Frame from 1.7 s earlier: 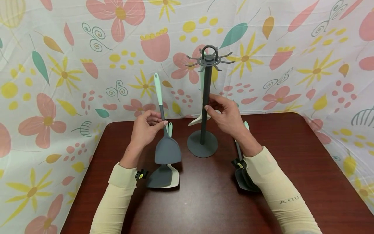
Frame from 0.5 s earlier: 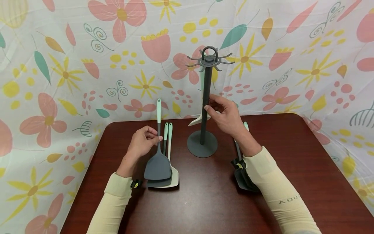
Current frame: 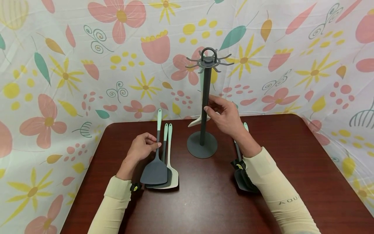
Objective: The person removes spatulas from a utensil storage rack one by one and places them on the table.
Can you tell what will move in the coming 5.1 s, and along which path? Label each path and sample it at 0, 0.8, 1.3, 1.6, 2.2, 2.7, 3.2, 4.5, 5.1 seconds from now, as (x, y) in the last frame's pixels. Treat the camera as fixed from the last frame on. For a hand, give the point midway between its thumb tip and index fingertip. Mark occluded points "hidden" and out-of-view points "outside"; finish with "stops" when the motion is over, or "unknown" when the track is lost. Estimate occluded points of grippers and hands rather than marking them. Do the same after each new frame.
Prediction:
dark gray spatula with mint handle: (157, 155) (158, 159) (158, 160) (159, 160) (160, 160) (159, 165) stops
left hand: (164, 143) (165, 148) (166, 151) (166, 151) (166, 152) (165, 150) (164, 144) (179, 127) (191, 117)

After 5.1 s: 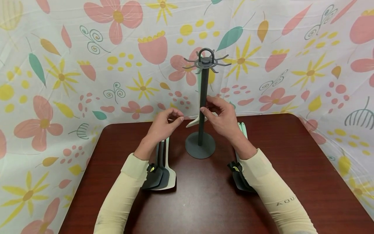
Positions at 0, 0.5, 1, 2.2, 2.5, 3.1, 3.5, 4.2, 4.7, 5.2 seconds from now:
left hand: (189, 117) (196, 108) (203, 101) (207, 100) (207, 100) (205, 99) (205, 97) (204, 96) stops

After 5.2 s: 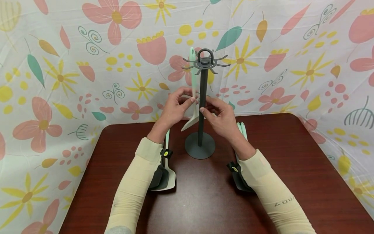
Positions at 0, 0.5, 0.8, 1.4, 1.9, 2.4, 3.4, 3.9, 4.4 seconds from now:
cream spatula with mint handle: (194, 99) (192, 100) (190, 103) (185, 108) (182, 111) (176, 116) (164, 127) (157, 134) (153, 141)
left hand: (202, 96) (199, 97) (197, 99) (192, 104) (188, 107) (183, 112) (170, 119) (164, 124) (160, 130)

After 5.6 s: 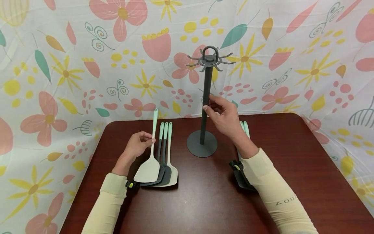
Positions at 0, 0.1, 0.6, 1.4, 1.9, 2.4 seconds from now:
cream spatula with mint handle: (153, 150) (153, 151) (154, 155) stops
left hand: (160, 139) (160, 140) (161, 143) (161, 146) stops

